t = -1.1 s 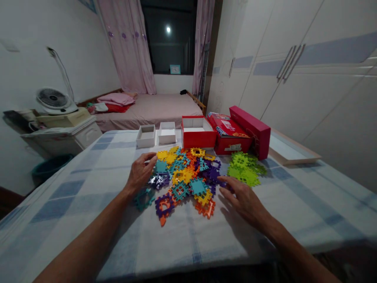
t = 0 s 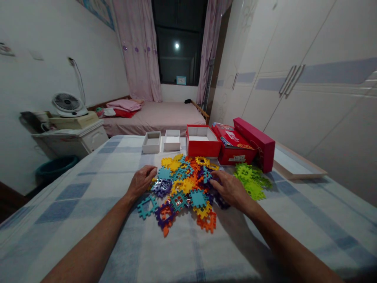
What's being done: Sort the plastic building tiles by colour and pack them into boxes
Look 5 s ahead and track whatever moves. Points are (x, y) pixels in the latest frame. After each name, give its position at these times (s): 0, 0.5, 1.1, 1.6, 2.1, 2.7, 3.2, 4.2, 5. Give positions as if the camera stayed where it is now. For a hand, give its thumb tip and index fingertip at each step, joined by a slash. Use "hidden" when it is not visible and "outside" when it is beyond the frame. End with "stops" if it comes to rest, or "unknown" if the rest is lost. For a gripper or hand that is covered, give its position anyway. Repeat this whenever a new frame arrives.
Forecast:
small bunch of purple tiles: (221, 200) (221, 200) (221, 199) (221, 201) (222, 199) (251, 194) (264, 194) (296, 194) (296, 194)
left hand: (157, 170)/(158, 172) (158, 171)/(161, 172) (159, 170)/(162, 169) (206, 228)/(214, 211) (205, 231)/(202, 224) (165, 170)/(168, 166) (157, 166)/(159, 167) (159, 168)/(161, 171) (159, 168)/(161, 171)
right hand: (212, 182)/(211, 178) (206, 180)/(202, 170) (210, 182)/(211, 173) (209, 188)/(212, 182) (220, 198)/(223, 193) (241, 193)/(250, 192) (267, 174)/(272, 172) (200, 184)/(201, 177) (214, 177)/(208, 174)

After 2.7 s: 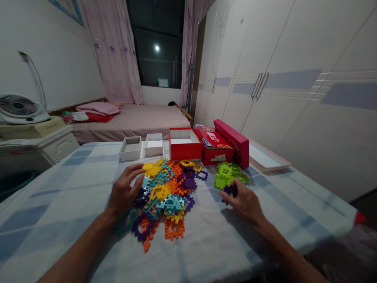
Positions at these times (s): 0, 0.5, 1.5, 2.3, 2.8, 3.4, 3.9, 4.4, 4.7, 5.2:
small bunch of purple tiles: (230, 191) (240, 190) (265, 186) stops
purple square tile: (189, 182) (189, 182) (187, 184) (190, 186) (239, 174) (248, 174) (254, 177) stops
purple frame tiles: hidden hidden hidden hidden (181, 182) (181, 182) (180, 183) (190, 170) (187, 169) (187, 168)
left hand: (144, 177)/(147, 172) (136, 173)/(138, 174) (138, 175)/(141, 177) stops
right hand: (223, 191)/(230, 188) (244, 169)/(249, 167) (184, 187)/(184, 179) (196, 178)/(190, 175) (244, 167)/(238, 162) (241, 172)/(240, 167) (178, 189)/(178, 179) (191, 171)/(190, 166) (184, 175)/(190, 163) (188, 173)/(187, 169)

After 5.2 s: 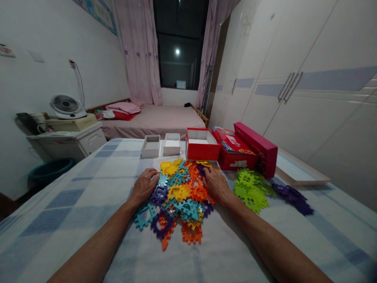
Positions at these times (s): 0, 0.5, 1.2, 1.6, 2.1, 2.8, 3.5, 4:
purple frame tiles: (204, 171) (219, 173) (282, 185) (280, 184) (280, 184) (280, 184) hidden hidden
dark purple tile: hidden hidden (202, 169) (202, 169) (202, 169) (201, 165) (282, 186) (279, 186)
yellow frame tile: hidden hidden (209, 168) (209, 168) (210, 168) (213, 173) (217, 180) (217, 180)
right hand: (205, 177)/(204, 173) (221, 176)/(217, 174) (282, 187)/(287, 182) (229, 177)/(224, 170) (211, 172)/(212, 168) (206, 167)/(204, 164) (290, 180)/(287, 176) (201, 220)/(197, 199)

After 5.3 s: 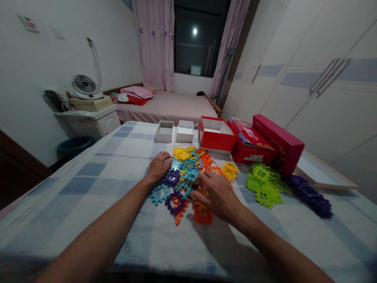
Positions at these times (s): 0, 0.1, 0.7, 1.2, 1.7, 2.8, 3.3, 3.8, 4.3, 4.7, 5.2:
purple window tile: hidden hidden (197, 194) (208, 183) (248, 190) (302, 186) hidden hidden hidden hidden hidden
purple square tile: hidden hidden hidden hidden (215, 195) (215, 195) (211, 195) (213, 193) (216, 193) (205, 193) (177, 206)
solid teal square tile: hidden hidden (208, 196) (223, 202) (223, 202) (223, 202) (218, 205) (224, 209) (229, 212) stops
left hand: (171, 158)/(173, 160) (171, 158)/(173, 160) (171, 158)/(173, 160) (172, 158)/(173, 160) (172, 159)/(173, 161) (172, 159)/(173, 160) (171, 159)/(173, 160) (171, 159)/(173, 160) (171, 159)/(174, 160) (170, 157)/(173, 159) (165, 153)/(168, 154)
right hand: (191, 193)/(195, 182) (194, 204)/(196, 191) (200, 196)/(200, 189) (213, 182)/(213, 187) (253, 190)/(251, 193) (230, 210)/(228, 209) (212, 203)/(214, 196) (214, 198)/(213, 192) (224, 192)/(214, 187) (207, 194)/(203, 195) (181, 211)/(176, 208)

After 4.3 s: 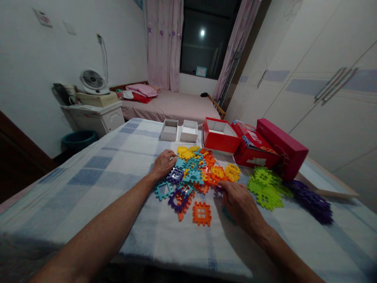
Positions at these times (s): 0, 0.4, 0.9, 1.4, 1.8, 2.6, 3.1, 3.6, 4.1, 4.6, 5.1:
purple square tile: (219, 193) (209, 191) (182, 201) (175, 179) (174, 177) (240, 173) (346, 200) hidden hidden hidden hidden
purple tile with round opening: (178, 200) (178, 200) (177, 204) (174, 180) (174, 179) (239, 174) (344, 200) hidden hidden hidden hidden
glossy purple tile: (176, 176) (176, 176) (176, 176) (173, 178) (174, 177) (239, 174) (343, 200) hidden hidden hidden hidden
left hand: (176, 157)/(178, 158) (175, 155)/(177, 157) (170, 151)/(172, 152) (170, 151)/(174, 153) (170, 152)/(174, 154) (172, 152)/(174, 154) (172, 153)/(173, 155) (180, 154)/(181, 159) stops
right hand: (227, 192)/(217, 186) (211, 192)/(207, 193) (185, 207)/(181, 204) (175, 176)/(175, 172) (174, 178)/(177, 168) (245, 172)/(240, 170) (335, 195)/(341, 198) (288, 178)/(285, 172) (231, 189)/(229, 181) (229, 173)/(226, 168) (238, 173)/(232, 167)

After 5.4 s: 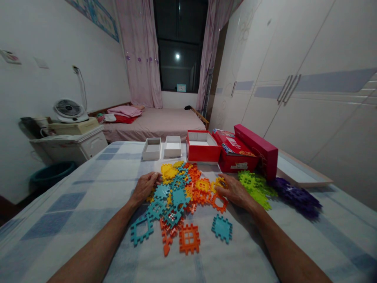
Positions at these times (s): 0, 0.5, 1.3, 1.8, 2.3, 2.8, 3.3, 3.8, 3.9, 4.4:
yellow frame tile: (219, 185) (220, 185) (217, 187) (220, 173) (212, 175) stops
yellow square tile: (203, 185) (203, 185) (203, 185) (203, 185) (201, 185) (206, 195) (212, 175) stops
right hand: (219, 187)/(218, 175) (221, 180)/(217, 174) (216, 192)/(215, 184) (220, 171)/(218, 167) (202, 184)/(201, 176) (205, 191)/(209, 189) (212, 167)/(214, 165) (167, 180)/(171, 161) (167, 182)/(169, 165) (172, 170)/(173, 172)

